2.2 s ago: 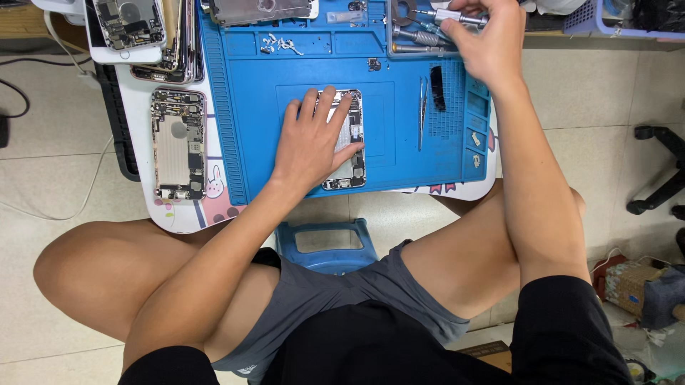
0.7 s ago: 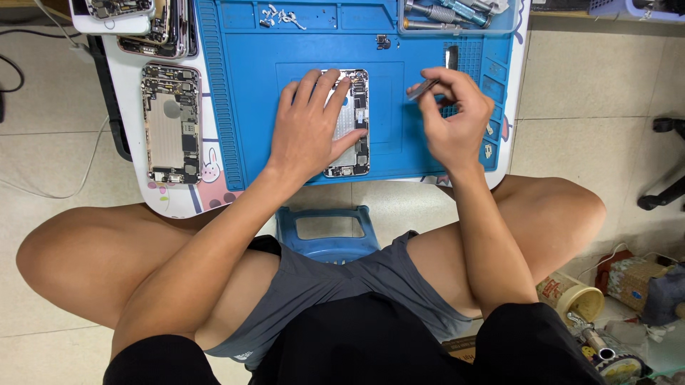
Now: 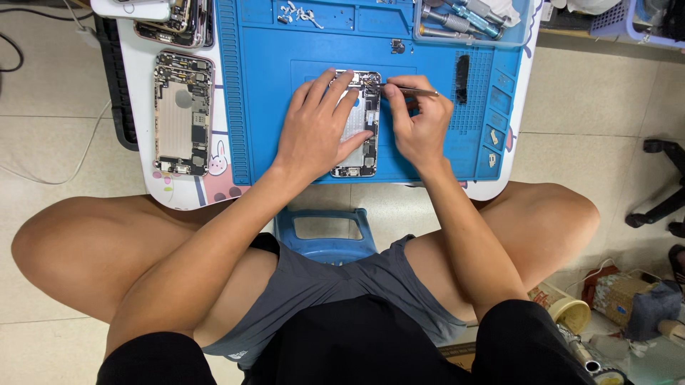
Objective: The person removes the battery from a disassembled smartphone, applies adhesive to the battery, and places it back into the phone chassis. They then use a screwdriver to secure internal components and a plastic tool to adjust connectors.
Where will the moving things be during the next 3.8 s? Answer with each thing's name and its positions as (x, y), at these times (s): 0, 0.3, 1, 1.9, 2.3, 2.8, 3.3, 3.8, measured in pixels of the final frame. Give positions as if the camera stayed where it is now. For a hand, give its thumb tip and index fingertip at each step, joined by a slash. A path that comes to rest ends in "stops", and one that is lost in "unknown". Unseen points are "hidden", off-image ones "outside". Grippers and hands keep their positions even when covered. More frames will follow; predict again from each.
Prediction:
metal tweezers: (411, 91) (407, 90) (406, 89) (416, 69) (415, 65) (437, 81) (447, 104) (455, 112)
left hand: (371, 133)/(354, 91) (370, 134)/(355, 94) (371, 132)/(356, 94) (371, 134)/(355, 93) (372, 133)/(355, 93) (375, 134)/(358, 87) stops
right hand: (391, 86)/(388, 85) (388, 83)/(386, 83) (388, 81)/(385, 84) (405, 59)/(397, 60) (401, 57)/(396, 57) (426, 71)/(422, 69) (437, 104)/(434, 95) (447, 120)/(449, 102)

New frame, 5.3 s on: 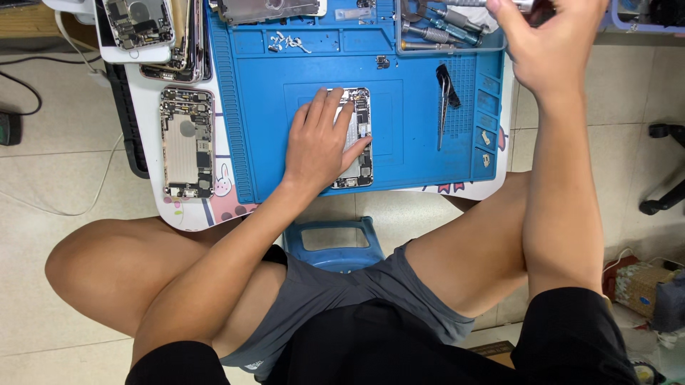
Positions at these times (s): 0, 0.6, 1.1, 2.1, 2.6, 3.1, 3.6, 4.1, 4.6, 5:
silver precision screwdriver: (495, 3) (405, 89) (402, 83) (479, 12) outside (464, 8) stops
silver precision screwdriver: (457, 19) (457, 19) (457, 19) (457, 19) (457, 19) (457, 19) (459, 20) (542, 9) (426, 66) (420, 63)
right hand: outside/(520, 15) (393, 82)/(404, 76) (390, 85)/(408, 60) (475, 4)/(485, 4) outside (474, 22)/(473, 20) (477, 26)/(479, 23) outside/(529, 24) (413, 76)/(421, 52) (407, 68)/(442, 30)

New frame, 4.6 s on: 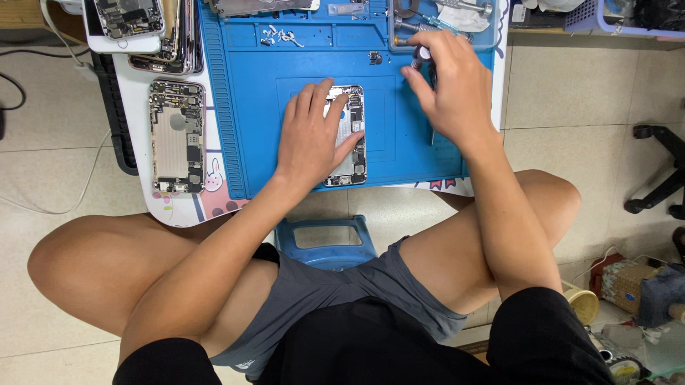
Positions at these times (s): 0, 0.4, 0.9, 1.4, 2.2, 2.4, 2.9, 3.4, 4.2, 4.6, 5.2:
silver precision screwdriver: (420, 59) (414, 55) (388, 53) hidden hidden hidden hidden hidden hidden (398, 148) (402, 143)
black phone battery: hidden hidden hidden hidden hidden (415, 30) (344, 133) (352, 149) (354, 153) stops
left hand: (364, 131)/(343, 94) (363, 135)/(345, 96) (362, 136)/(344, 98) (362, 135)/(345, 98) (356, 123)/(347, 85) (354, 102)/(342, 56) (358, 127)/(368, 107) (361, 138)/(377, 123) (363, 145)/(368, 137) (363, 148)/(369, 144) (363, 149)/(372, 143)
right hand: (406, 71)/(414, 46) (401, 62)/(435, 23) (382, 60)/(406, 23) outside unknown

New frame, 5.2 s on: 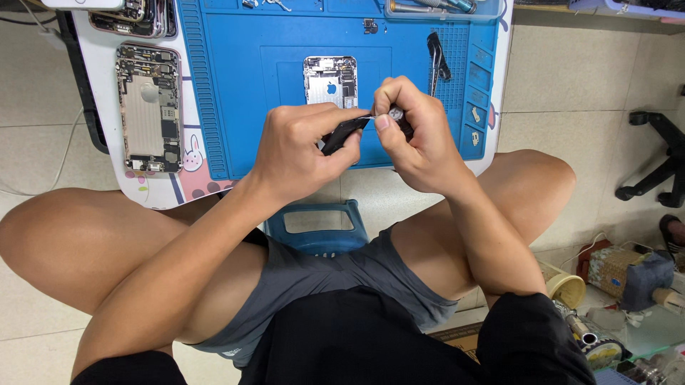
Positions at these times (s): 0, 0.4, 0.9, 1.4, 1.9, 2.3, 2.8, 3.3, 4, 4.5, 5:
silver precision screwdriver: (398, 119) (402, 116) (414, 118) (418, 125) (413, 124) (416, 125) (458, 128) (436, 132) (436, 103) (441, 105) (432, 109)
black phone battery: (342, 134) (345, 134) (350, 129) (354, 131) (356, 134) (357, 134) (333, 105) (321, 100) (315, 107) (326, 112) (316, 116)
white adhesive strip with black tab: (369, 118) (374, 115) (385, 119) (385, 127) (381, 127) (383, 122) (458, 107) (415, 85) (403, 82) stops
left hand: (355, 127)/(366, 120) (356, 129)/(369, 119) (354, 120)/(360, 116) (345, 105)/(354, 112) (349, 107)/(354, 116) (349, 101)/(354, 115) (341, 89)/(332, 97) (343, 92)/(342, 75) (338, 85)/(320, 41) (351, 106)/(332, 79) (342, 94)/(332, 48)
right hand: (381, 111)/(380, 120) (385, 108)/(388, 115) (396, 116)/(397, 120) (404, 123)/(403, 125) (387, 120)/(392, 118) (390, 112)/(402, 112) (454, 93)/(465, 94) (430, 91)/(423, 85) (395, 89)/(407, 73) (403, 87)/(403, 78) (408, 78)/(393, 83)

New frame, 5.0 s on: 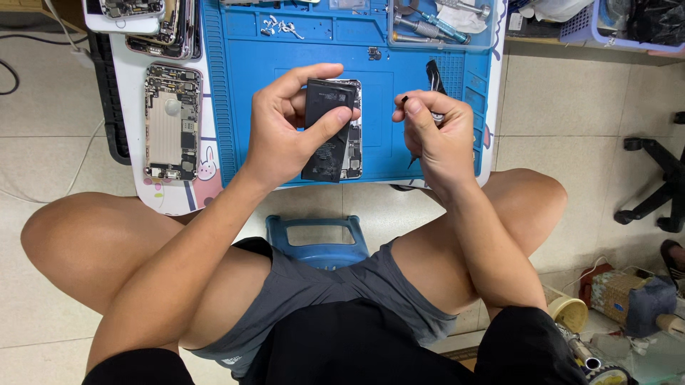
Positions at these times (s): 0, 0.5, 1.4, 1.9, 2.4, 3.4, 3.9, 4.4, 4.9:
silver precision screwdriver: (431, 126) (419, 135) (385, 61) (373, 79) (362, 96) (499, 119) (402, 140) (396, 142) (398, 149)
black phone battery: (326, 129) (326, 127) (182, 49) (184, 53) (303, 83) (398, 97) (351, 120) (346, 130) (347, 140)
white adhesive strip with black tab: (405, 102) (432, 84) hidden hidden hidden hidden hidden hidden hidden
left hand: (350, 110)/(343, 71) (349, 107)/(340, 73) outside/(130, 5) outside/(134, 38) (294, 47)/(295, 29) (353, 101)/(358, 74) (345, 105)/(334, 94) (340, 101)/(329, 70) (339, 107)/(337, 82)
right hand: (410, 98)/(396, 103) (423, 93)/(414, 128) (347, 53)/(355, 61) (280, 16)/(269, 12) (321, 101)/(326, 99) (430, 99)/(419, 108) (350, 134)/(359, 137) (346, 159)/(356, 155) (349, 173)/(362, 168)

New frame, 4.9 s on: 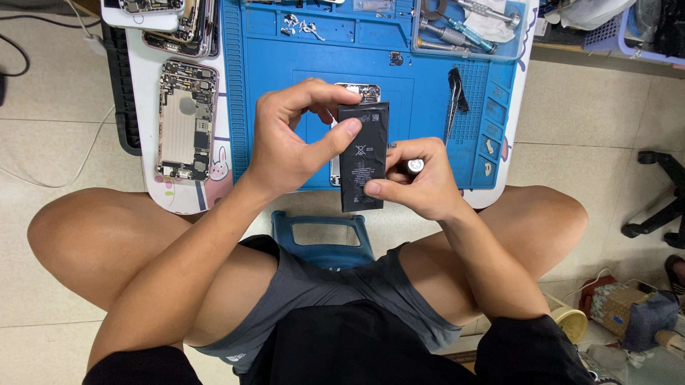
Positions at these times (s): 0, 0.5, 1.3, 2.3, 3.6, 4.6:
silver precision screwdriver: (414, 167) (417, 173) (406, 170) (400, 167) (432, 196) (432, 185)
black phone battery: (363, 156) (365, 164) (358, 154) (351, 153) (383, 202) (382, 178)
left hand: (358, 125)/(358, 99) (361, 135)/(357, 107) (353, 126)/(356, 112) (347, 115)/(346, 107) (360, 185)/(369, 149) (356, 144)/(368, 120)
right hand: (362, 188)/(375, 183) (368, 198)/(382, 192) (354, 180)/(370, 182) (352, 176)/(365, 178) (387, 233)/(402, 223) (386, 216)/(405, 207)

